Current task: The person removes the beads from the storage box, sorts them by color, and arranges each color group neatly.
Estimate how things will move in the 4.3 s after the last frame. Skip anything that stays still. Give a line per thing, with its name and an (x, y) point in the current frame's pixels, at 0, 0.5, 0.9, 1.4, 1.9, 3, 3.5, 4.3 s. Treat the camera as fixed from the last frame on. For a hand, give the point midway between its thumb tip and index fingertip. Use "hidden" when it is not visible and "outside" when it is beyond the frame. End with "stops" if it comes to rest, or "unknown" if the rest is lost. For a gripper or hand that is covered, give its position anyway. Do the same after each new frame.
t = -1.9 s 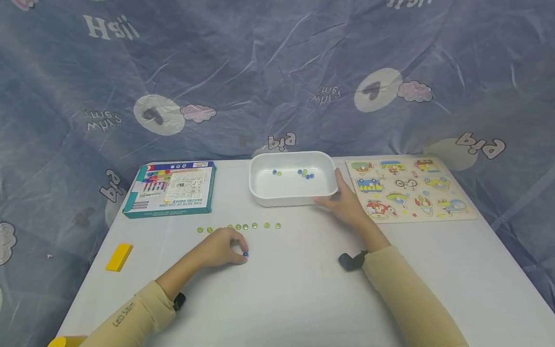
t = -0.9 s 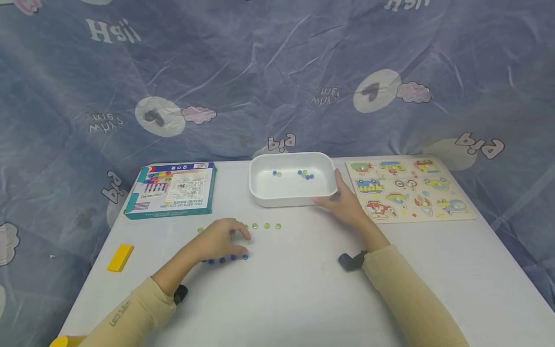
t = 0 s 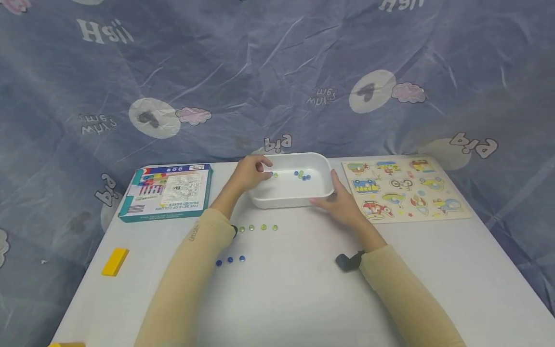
blue glass bead: (271, 173) hidden hidden hidden (285, 168) (256, 231) (256, 251) (254, 256)
green glass bead: (275, 175) (275, 175) (275, 175) (277, 171) (296, 180) stops
left hand: (277, 170) (278, 169) (279, 172) (277, 176) (290, 166) (264, 233) (263, 254) (261, 258)

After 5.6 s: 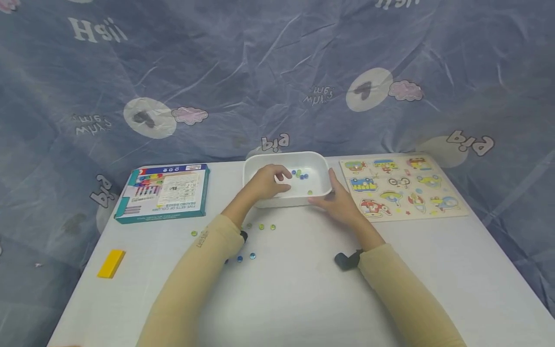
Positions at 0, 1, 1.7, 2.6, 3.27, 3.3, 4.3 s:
green glass bead: (310, 192) hidden hidden (306, 178) (292, 197) (291, 199) (284, 225)
left hand: (296, 184) (317, 194) (313, 200) (311, 179) (299, 201) (298, 203) (292, 226)

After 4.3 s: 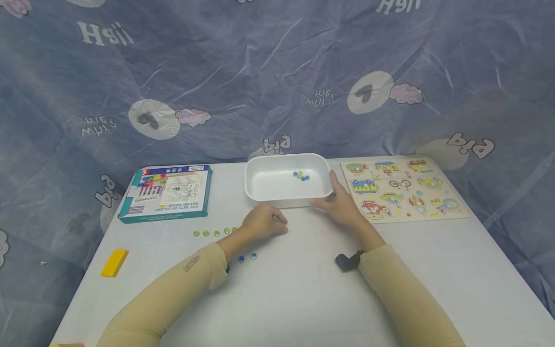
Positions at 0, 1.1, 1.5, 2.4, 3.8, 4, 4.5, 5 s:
blue glass bead: (295, 173) (295, 173) (295, 173) (295, 173) hidden hidden (308, 156) (292, 201)
left hand: (293, 227) (299, 206) (310, 189) (327, 199) (301, 177) (301, 175) (315, 158) (298, 203)

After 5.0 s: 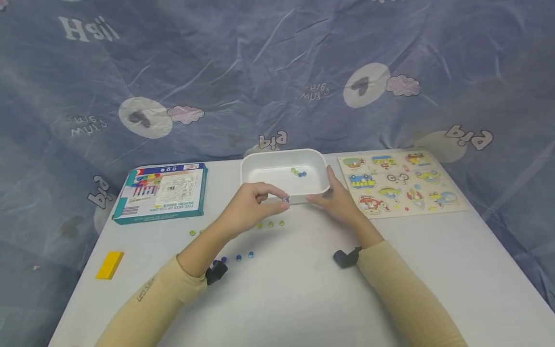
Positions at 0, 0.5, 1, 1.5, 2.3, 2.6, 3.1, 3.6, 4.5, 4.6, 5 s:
blue glass bead: (287, 200) (267, 238) (263, 248) stops
left hand: (294, 201) (274, 240) (272, 250) (270, 251) (275, 253) (277, 239) (289, 184) (297, 166) (298, 171) stops

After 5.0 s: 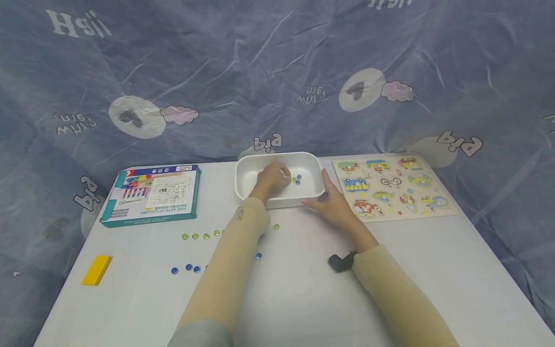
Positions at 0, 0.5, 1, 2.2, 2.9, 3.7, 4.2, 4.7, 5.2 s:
green glass bead: (289, 177) (297, 164) (292, 188) (287, 226) stops
blue glass bead: (297, 182) (297, 182) (297, 182) (297, 182) hidden hidden hidden (305, 182) (292, 204)
left hand: (295, 177) (303, 165) (299, 188) (294, 226) (295, 196) (301, 195) (306, 198) (310, 182) (296, 205)

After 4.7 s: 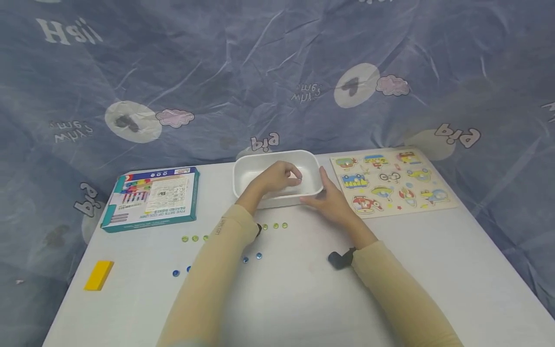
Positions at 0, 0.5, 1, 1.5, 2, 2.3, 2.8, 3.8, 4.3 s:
blue glass bead: (300, 180) (286, 202) (269, 242) (271, 251) stops
left hand: (307, 180) (293, 204) (276, 244) (279, 256) (280, 256) (280, 256) (289, 195) (306, 195) (312, 182)

